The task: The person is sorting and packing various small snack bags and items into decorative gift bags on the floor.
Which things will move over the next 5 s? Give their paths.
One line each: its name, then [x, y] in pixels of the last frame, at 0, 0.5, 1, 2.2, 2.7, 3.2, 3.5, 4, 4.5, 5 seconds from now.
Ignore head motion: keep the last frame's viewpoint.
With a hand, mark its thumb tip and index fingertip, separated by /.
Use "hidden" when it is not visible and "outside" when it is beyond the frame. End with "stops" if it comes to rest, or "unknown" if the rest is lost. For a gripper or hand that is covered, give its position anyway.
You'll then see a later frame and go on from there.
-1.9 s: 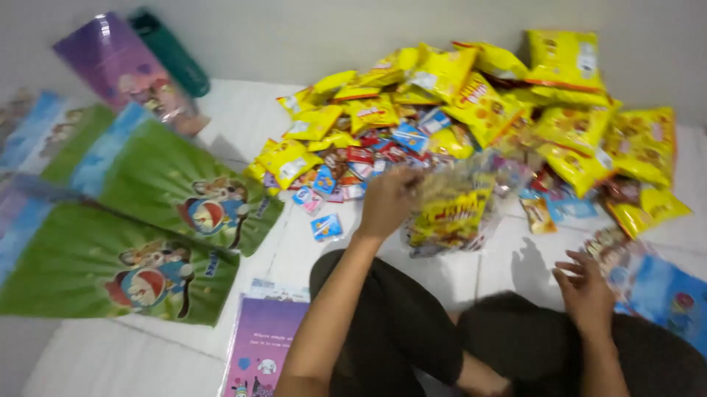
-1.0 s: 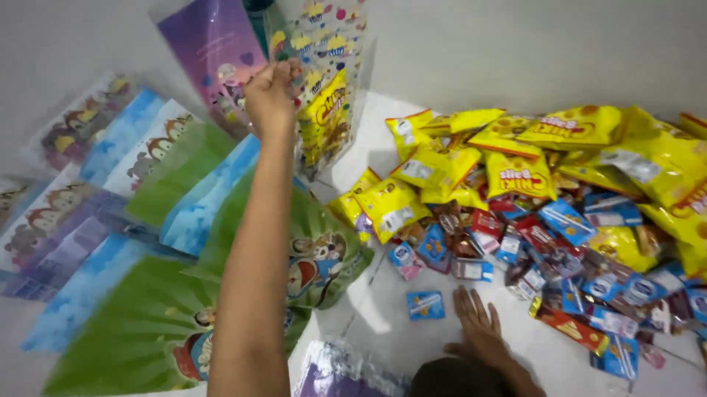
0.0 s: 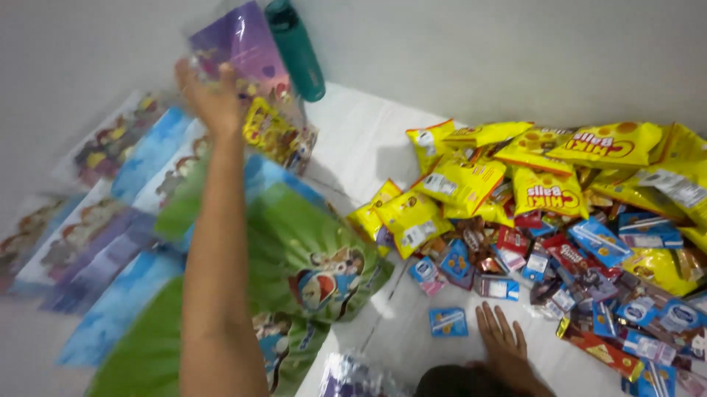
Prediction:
pink and purple cartoon gift bag: [356, 386] [356, 386] outside [595, 358] outside [594, 325] [600, 324] [607, 340] [609, 347] [612, 350]
left hand: [223, 62]/[183, 61] [410, 359]/[413, 327] outside outside outside [549, 385]/[554, 376] [557, 376]/[542, 367] outside/[588, 389] outside outside
right hand: [462, 368]/[477, 311] [481, 343]/[480, 306] [522, 383]/[513, 353] outside/[701, 394] outside outside outside outside outside outside

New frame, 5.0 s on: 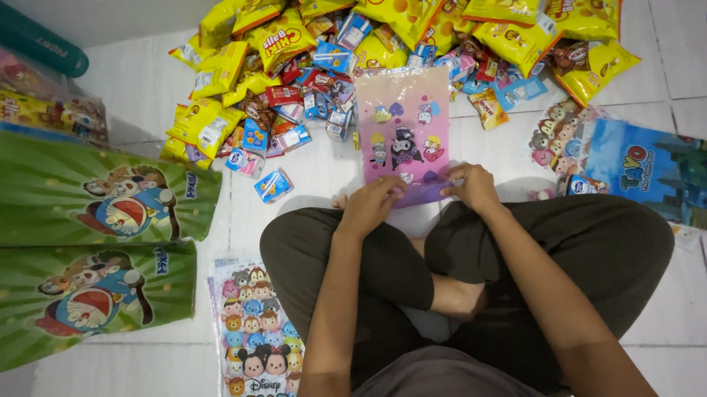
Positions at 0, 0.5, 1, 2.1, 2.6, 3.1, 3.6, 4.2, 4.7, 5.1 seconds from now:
small blue and pink milk carton: [273, 185] [273, 185] [273, 185] [425, 175] [395, 192] stops
small orange-yellow snack packet: [488, 108] [488, 108] [488, 108] [488, 108] [488, 108] [486, 101] [490, 120] [449, 136] [434, 179] [425, 180]
left hand: [396, 195]/[403, 188] [385, 200]/[398, 187] [368, 175]/[370, 150] [423, 186]/[419, 160] [395, 204]/[394, 174] [403, 203]/[405, 192] [377, 176]/[380, 171] [374, 174]/[376, 168] [369, 171]/[371, 164] [351, 151]/[347, 147]
right hand: [443, 190]/[446, 184] [430, 200]/[430, 166] [445, 188]/[435, 175] [438, 192]/[434, 169] [438, 191]/[426, 172] [469, 137]/[477, 112] [475, 140]/[494, 120] [451, 143]/[457, 122] [442, 179]/[436, 171] [436, 188]/[434, 182]

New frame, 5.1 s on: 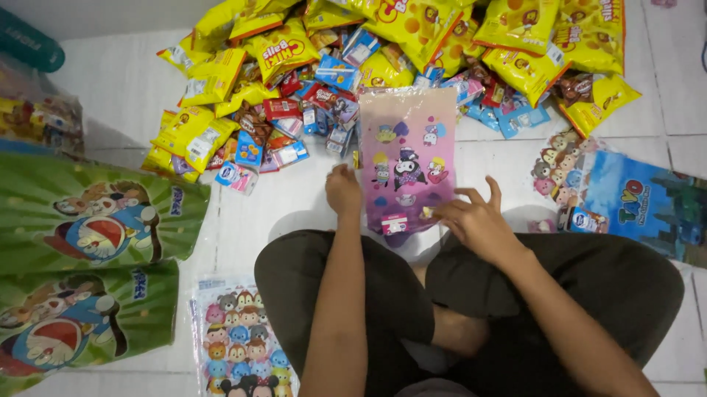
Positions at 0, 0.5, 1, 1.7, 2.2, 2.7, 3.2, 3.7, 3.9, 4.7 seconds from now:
long red-orange wafer bar: hidden hidden [365, 192] [424, 222] [423, 212] stops
left hand: [351, 174]/[346, 169] [354, 169]/[351, 172] [336, 192]/[333, 191] [419, 216]/[421, 202] [395, 201]/[401, 195] [397, 209]/[403, 202] [395, 206]/[402, 201] [397, 203]/[399, 201] [393, 190]/[385, 194] [330, 132]/[318, 137]
right hand: [442, 224]/[440, 217] [459, 220]/[447, 215] [450, 219]/[442, 209] [452, 223]/[450, 219] [457, 216]/[446, 208] [455, 224]/[449, 221] [452, 226]/[441, 212] [458, 222]/[443, 198] [457, 222]/[443, 199] [451, 217]/[438, 197]

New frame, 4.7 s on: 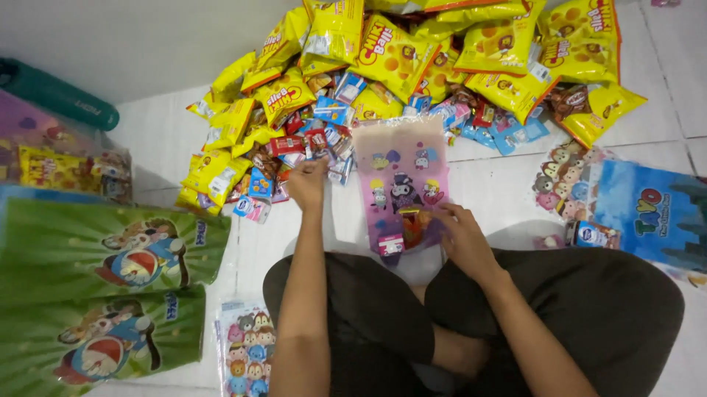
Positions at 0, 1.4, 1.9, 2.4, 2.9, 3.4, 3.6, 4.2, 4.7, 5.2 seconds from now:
pink and purple cartoon gift bag: [402, 185] [403, 187] [378, 184] [370, 187] [367, 185] [371, 181] [367, 182] [370, 180] [387, 182] [404, 202]
small blue and pink milk carton: [390, 245] [391, 246] [379, 240] [374, 245] [375, 244] [375, 243] [375, 243] [376, 238] hidden hidden
long red-orange wafer bar: [411, 225] [407, 225] [392, 222] [384, 221] [384, 221] [385, 219] [383, 224] [386, 217] hidden hidden
small brown milk carton: [317, 149] [423, 217] [406, 207] [397, 207] [397, 207] [398, 201] [399, 202] [402, 205] hidden hidden
left hand: [329, 159]/[319, 165] [359, 195]/[345, 195] [347, 205]/[350, 199] [330, 208]/[312, 202] [387, 231]/[379, 223] [398, 260]/[396, 246] [368, 253]/[359, 231] [353, 244]/[353, 246] [340, 237]/[337, 233] [288, 219]/[285, 222]
right hand: [443, 234]/[428, 214] [447, 209]/[458, 185] [428, 213]/[420, 189] [438, 184]/[432, 159] [451, 173]/[453, 169] [404, 226]/[407, 220] [395, 210]/[392, 207] [422, 206]/[422, 205] [449, 203]/[454, 201] [501, 157]/[504, 163]

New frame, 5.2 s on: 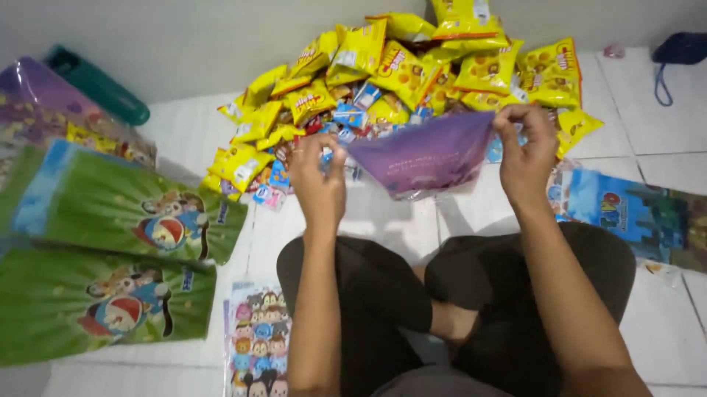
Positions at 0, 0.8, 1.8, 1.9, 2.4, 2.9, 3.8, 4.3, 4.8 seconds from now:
pink and purple cartoon gift bag: [422, 157] [412, 196] [412, 142] [414, 145] [407, 151] [407, 162] [380, 185] [387, 178] [397, 188]
left hand: [344, 145]/[338, 153] [360, 165]/[352, 156] [407, 198]/[391, 199] [406, 200]/[393, 201] [402, 214]/[389, 199] [391, 226]/[381, 203] [362, 216]/[354, 210] [343, 203]/[321, 178] [324, 189]/[334, 171]
right hand: [497, 114]/[499, 118] [479, 155]/[483, 149] [423, 207]/[426, 196] [429, 206]/[431, 197] [424, 206]/[428, 198] [411, 216]/[413, 192] [417, 215]/[415, 197] [442, 167]/[438, 153] [410, 95]/[418, 104]

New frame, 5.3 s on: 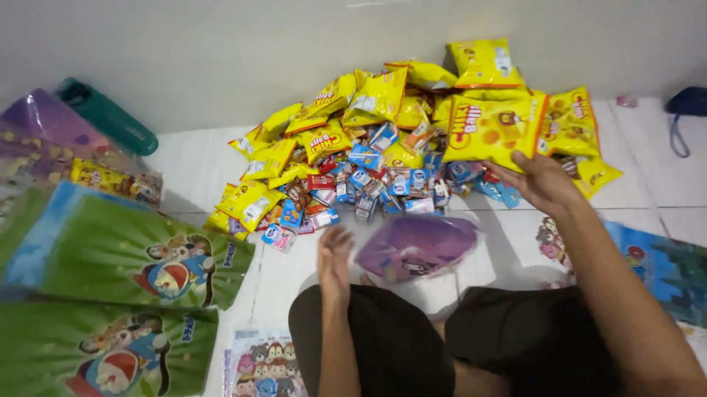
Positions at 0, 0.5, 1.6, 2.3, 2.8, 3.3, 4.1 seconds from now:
pink and purple cartoon gift bag: [418, 247] [418, 247] [417, 258] [419, 251] [421, 238] [308, 193] [93, 163]
yellow Chiki Balls snack bag: [496, 129] [538, 132] [455, 249] [431, 302] hidden hidden hidden
left hand: [324, 251]/[335, 228] [377, 260]/[372, 250] [363, 260]/[377, 221] [375, 254]/[356, 205] [380, 254]/[379, 263] [256, 194]/[260, 193] [54, 193]/[65, 193]
right hand: [514, 155]/[502, 143] [587, 148]/[556, 140] [492, 188]/[475, 191] [458, 254]/[456, 221] [479, 243]/[482, 243] [395, 290]/[394, 280] [390, 277]/[382, 264]

